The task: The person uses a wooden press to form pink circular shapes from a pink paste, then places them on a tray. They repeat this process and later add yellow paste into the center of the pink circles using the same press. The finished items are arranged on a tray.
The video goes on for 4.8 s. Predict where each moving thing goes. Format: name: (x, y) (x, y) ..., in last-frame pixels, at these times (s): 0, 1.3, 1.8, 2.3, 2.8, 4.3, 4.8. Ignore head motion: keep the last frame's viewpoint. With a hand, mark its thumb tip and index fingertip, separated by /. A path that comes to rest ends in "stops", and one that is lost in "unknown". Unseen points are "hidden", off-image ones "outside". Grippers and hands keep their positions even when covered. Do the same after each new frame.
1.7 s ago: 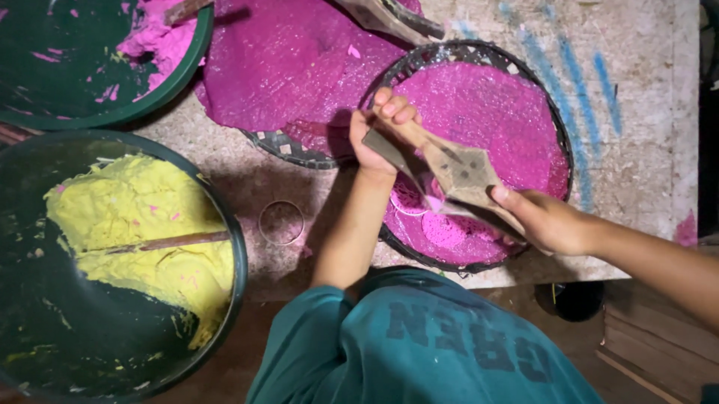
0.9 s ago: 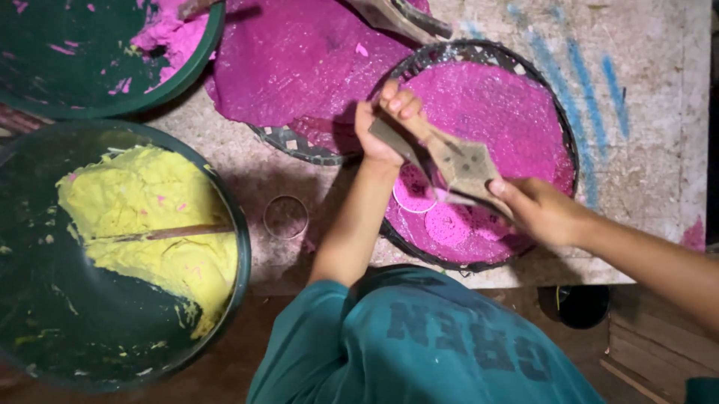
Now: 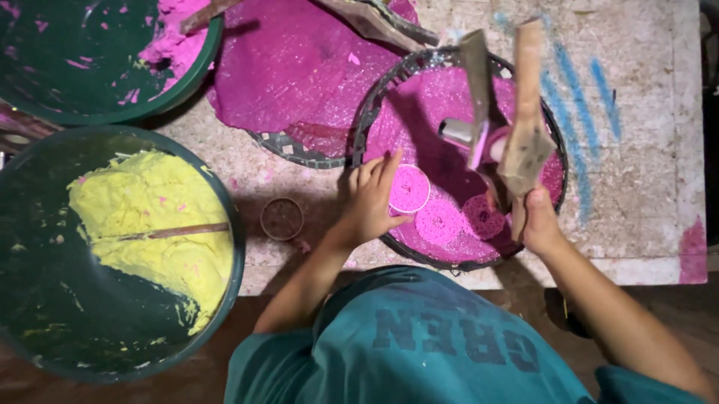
wooden press with silver barrel: (508, 151) (438, 125) (433, 120) (422, 126) (425, 120) (638, 196) (648, 193)
thin white ring mold: (407, 189) (411, 147) (411, 147) (411, 147) (411, 147) (421, 151) (417, 149)
left hand: (409, 217)/(394, 153) (334, 55)/(367, 65) (351, 69)/(369, 75) (336, 67)/(357, 78) (350, 66)/(377, 72) (429, 160)/(407, 129) (433, 165)/(390, 113)
right hand: (542, 195)/(497, 180) (484, 127)/(480, 170) (472, 128)/(488, 157) (454, 132)/(466, 165) (461, 137)/(464, 136) (646, 246)/(597, 208) (652, 242)/(603, 206)

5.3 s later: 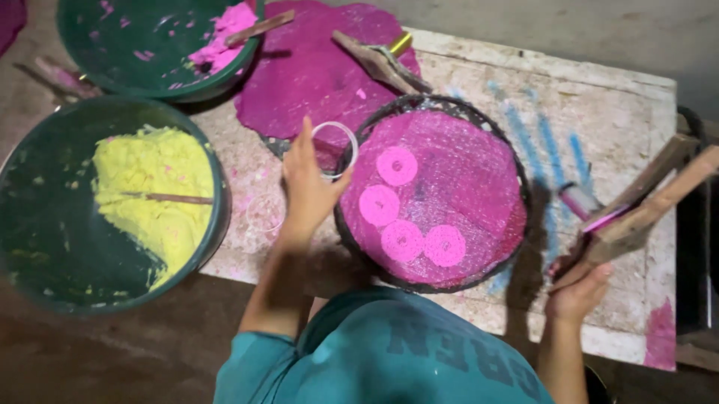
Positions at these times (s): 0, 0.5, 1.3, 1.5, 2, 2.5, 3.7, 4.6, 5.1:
wooden press with silver barrel: (616, 228) (599, 245) (654, 263) (660, 269) (606, 237) (369, 352) (69, 25) (48, 8) (156, 89)
thin white ring mold: (331, 149) (313, 224) stops
thin white ring mold: (265, 212) (265, 212) (293, 128) (376, 118) (441, 115) stops
wooden spatula with pink paste: (259, 28) (259, 28) (259, 28) (259, 28) (259, 28) (259, 28) (223, 22) (226, 32) (122, 84)
left hand: (351, 172)/(303, 122) (285, 235)/(276, 220) (308, 145)/(308, 140) (373, 147)/(372, 141) (477, 203)/(517, 140) (354, 339)/(364, 322) (102, 55)/(93, 38) (81, 25)/(58, 11) (163, 94)/(161, 66)
right hand: (610, 274)/(583, 245) (602, 269)/(589, 259) (635, 300)/(605, 297) (631, 301)/(605, 286) (581, 276)/(589, 265) (409, 383)/(412, 322) (258, 22)/(250, 20) (262, 26)/(253, 25) (167, 96)/(127, 74)

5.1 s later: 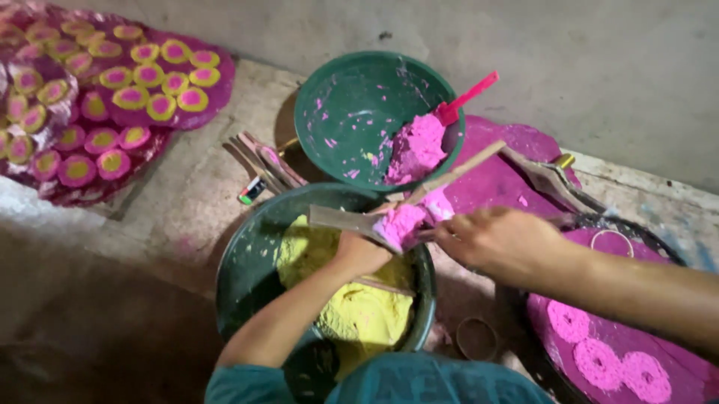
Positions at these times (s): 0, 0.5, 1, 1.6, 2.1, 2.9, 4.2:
wooden press with silver barrel: (399, 215) (415, 228) (419, 223) (413, 222) (405, 202) (388, 151) (549, 377)
wooden spatula with pink paste: (436, 233) (458, 253) (473, 255) (485, 256) (487, 246) (441, 207) (445, 171)
left hand: (407, 222)/(406, 197) (423, 231)/(422, 206) (424, 223)/(421, 199) (422, 234)/(420, 216) (400, 201)/(402, 184) (402, 171)/(393, 146) (538, 387)/(543, 366)
right hand: (465, 247)/(432, 222) (487, 267)/(461, 242) (505, 275)/(487, 253) (528, 282)/(486, 245) (535, 275)/(502, 233) (454, 227)/(447, 199) outside/(629, 371)

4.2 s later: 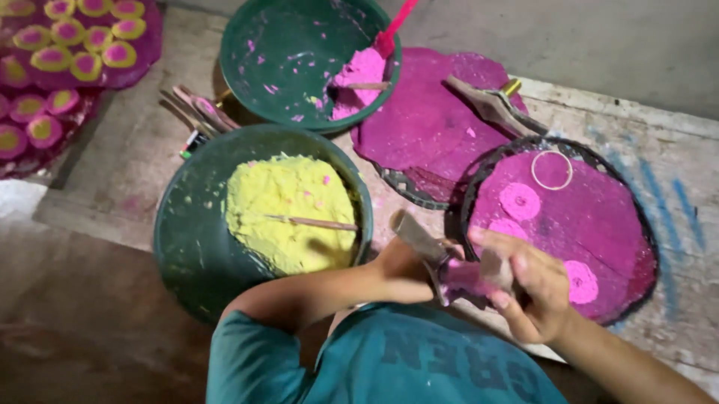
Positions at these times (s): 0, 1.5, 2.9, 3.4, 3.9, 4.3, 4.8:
wooden press with silver barrel: (463, 273) (647, 263) (669, 269) (542, 271) (551, 214) (518, 206) (523, 198)
thin white ring mold: (552, 171) (472, 216) (482, 216) (480, 230) stops
round black woven tray with magenta liner: (559, 233) (537, 232) (546, 223) stops
left hand: (462, 286)/(468, 267) (467, 246)/(470, 233) (482, 248)/(489, 231) (482, 149)/(535, 145) (479, 151)/(499, 129) (445, 143)/(457, 136) (460, 136)/(473, 131)
right hand: (491, 289)/(511, 246) (624, 326)/(615, 281) (641, 325)/(624, 284) (608, 290)/(542, 316) (613, 234)/(578, 259) (563, 216)/(537, 237) (563, 213)/(553, 248)

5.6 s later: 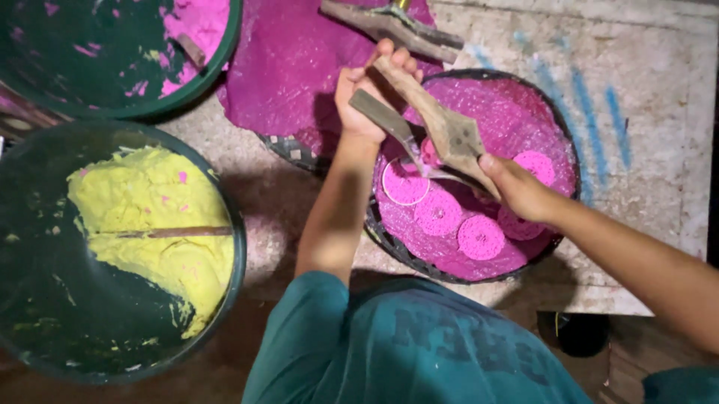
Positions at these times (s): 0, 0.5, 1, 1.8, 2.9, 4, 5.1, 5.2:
wooden press with silver barrel: (444, 148) (515, 140) (582, 164) (439, 117) (458, 99) (619, 175) outside outside
thin white ring mold: (406, 182) (408, 183) (427, 136) (425, 135) (425, 135) (427, 124) (473, 83) (473, 83)
left hand: (360, 68)/(391, 51) (408, 216)/(410, 142) (425, 161)/(429, 89) (343, 49)/(366, 52) (372, 33)/(395, 33) (438, 153)/(421, 89) outside outside
right hand: (486, 158)/(471, 177) (564, 179)/(500, 176) (623, 211)/(546, 187) (480, 119)/(480, 164) (497, 110)/(504, 141) (622, 218)/(575, 192) outside outside

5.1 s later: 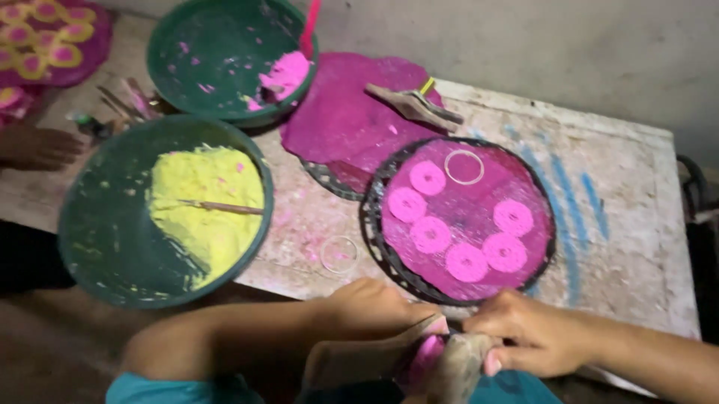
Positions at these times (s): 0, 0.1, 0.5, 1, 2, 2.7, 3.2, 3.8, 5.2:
wooden press with silver barrel: (433, 359) (411, 350) (304, 208) (188, 48) (318, 113) (354, 104) (314, 137) (220, 87) (88, 47)
wooden spatula with pink paste: (270, 95) (270, 95) (270, 95) (280, 71) (377, 152) (395, 190) (364, 173) (340, 169) (287, 106)
left hand: (422, 350)/(436, 329) (392, 344)/(411, 321) (255, 204)/(279, 209) (204, 88)/(195, 64) (309, 127)/(316, 104) (358, 119)/(351, 72) (317, 150)/(314, 134) (244, 109)/(225, 80) (115, 65)/(98, 53)
right hand: (486, 372)/(479, 358) (470, 365)/(460, 357) (433, 218)/(428, 201) (271, 64)/(276, 44) (394, 159)/(376, 134) (399, 216)/(398, 187) (363, 186)/(346, 157) (345, 188)/(336, 166) (283, 102)/(267, 84)

